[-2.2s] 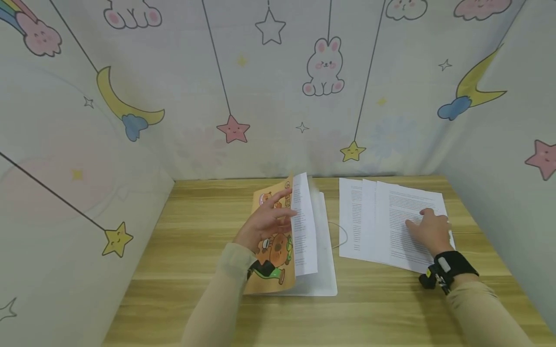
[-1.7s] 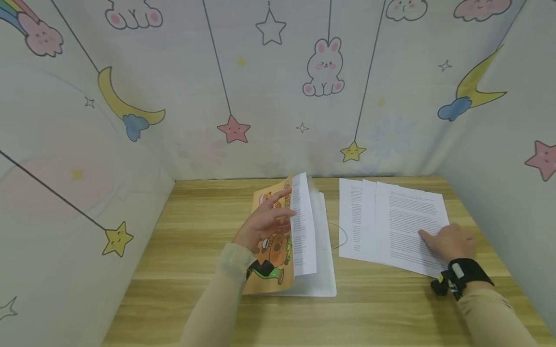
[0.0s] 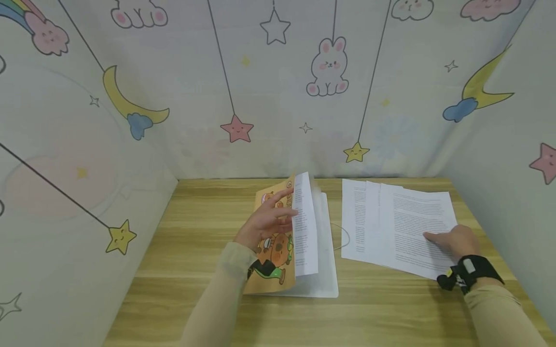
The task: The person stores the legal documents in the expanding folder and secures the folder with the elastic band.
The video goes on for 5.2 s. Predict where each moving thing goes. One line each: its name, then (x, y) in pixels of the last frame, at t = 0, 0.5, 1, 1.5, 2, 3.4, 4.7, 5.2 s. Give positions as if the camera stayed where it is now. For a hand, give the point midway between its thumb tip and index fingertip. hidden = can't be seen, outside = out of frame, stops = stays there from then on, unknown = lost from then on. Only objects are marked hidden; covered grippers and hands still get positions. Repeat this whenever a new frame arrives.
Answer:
white printed document: (420, 231) (420, 233) (421, 233) (419, 224) (404, 215) (366, 208) (347, 226) (342, 228)
right hand: (432, 237) (445, 238) (446, 238) (446, 234) (430, 224) (387, 213) (366, 223) (363, 219)

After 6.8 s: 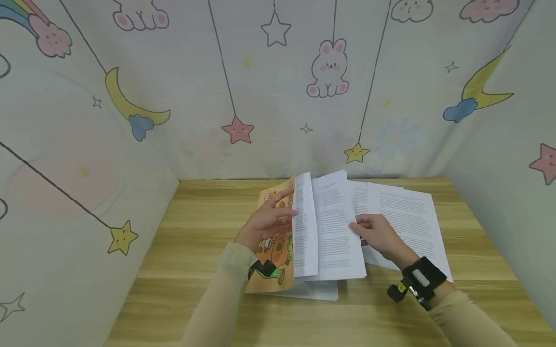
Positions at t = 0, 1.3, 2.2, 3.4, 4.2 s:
white printed document: (330, 227) (325, 229) (323, 230) (320, 233) (320, 234)
right hand: (343, 224) (330, 225) (324, 223) (314, 228) (319, 226)

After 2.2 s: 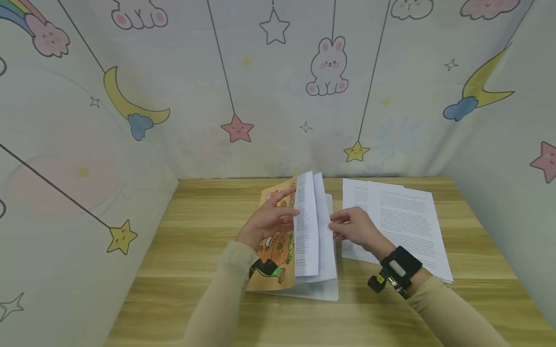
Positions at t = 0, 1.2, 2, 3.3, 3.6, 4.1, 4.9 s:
right hand: (324, 222) (314, 227) (318, 226) (411, 223) (419, 232) (419, 241) (422, 239)

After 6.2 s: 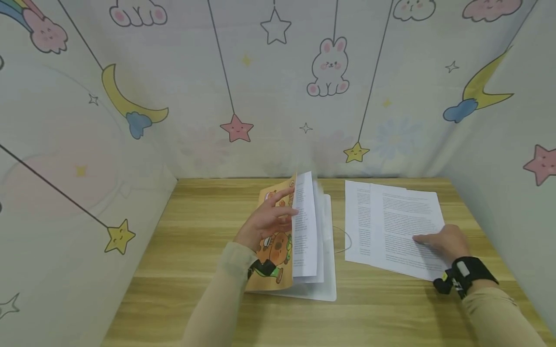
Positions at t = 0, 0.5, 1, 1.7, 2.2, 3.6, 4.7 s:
white printed document: (408, 230) (408, 231) (407, 230) (403, 219) (387, 213) (366, 222) (365, 225)
right hand: (422, 239) (424, 238) (431, 234) (426, 227) (407, 220) (384, 224) (384, 224)

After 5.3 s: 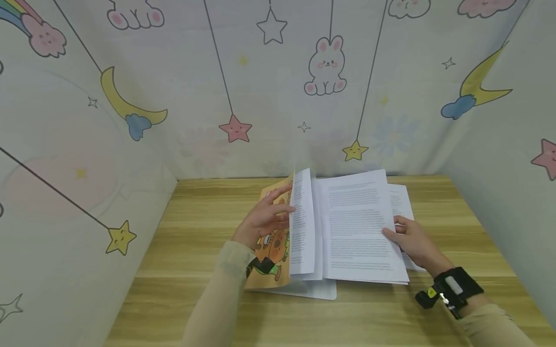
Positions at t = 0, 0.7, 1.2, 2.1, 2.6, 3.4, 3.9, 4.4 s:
white printed document: (357, 227) (352, 232) (351, 227) (346, 221) (347, 219) (351, 223) (347, 222) (344, 221)
right hand: (375, 226) (372, 221) (369, 215) (364, 209) stops

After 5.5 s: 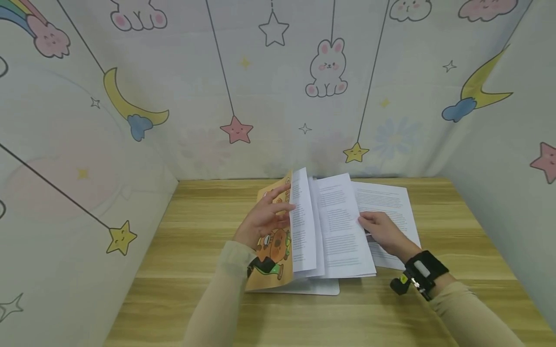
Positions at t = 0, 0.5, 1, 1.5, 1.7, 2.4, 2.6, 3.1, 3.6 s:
white printed document: (334, 227) (333, 229) (330, 230) (327, 231) (326, 231) (324, 232) stops
right hand: (349, 216) (344, 221) (337, 223) (329, 223) (327, 224) (321, 225) stops

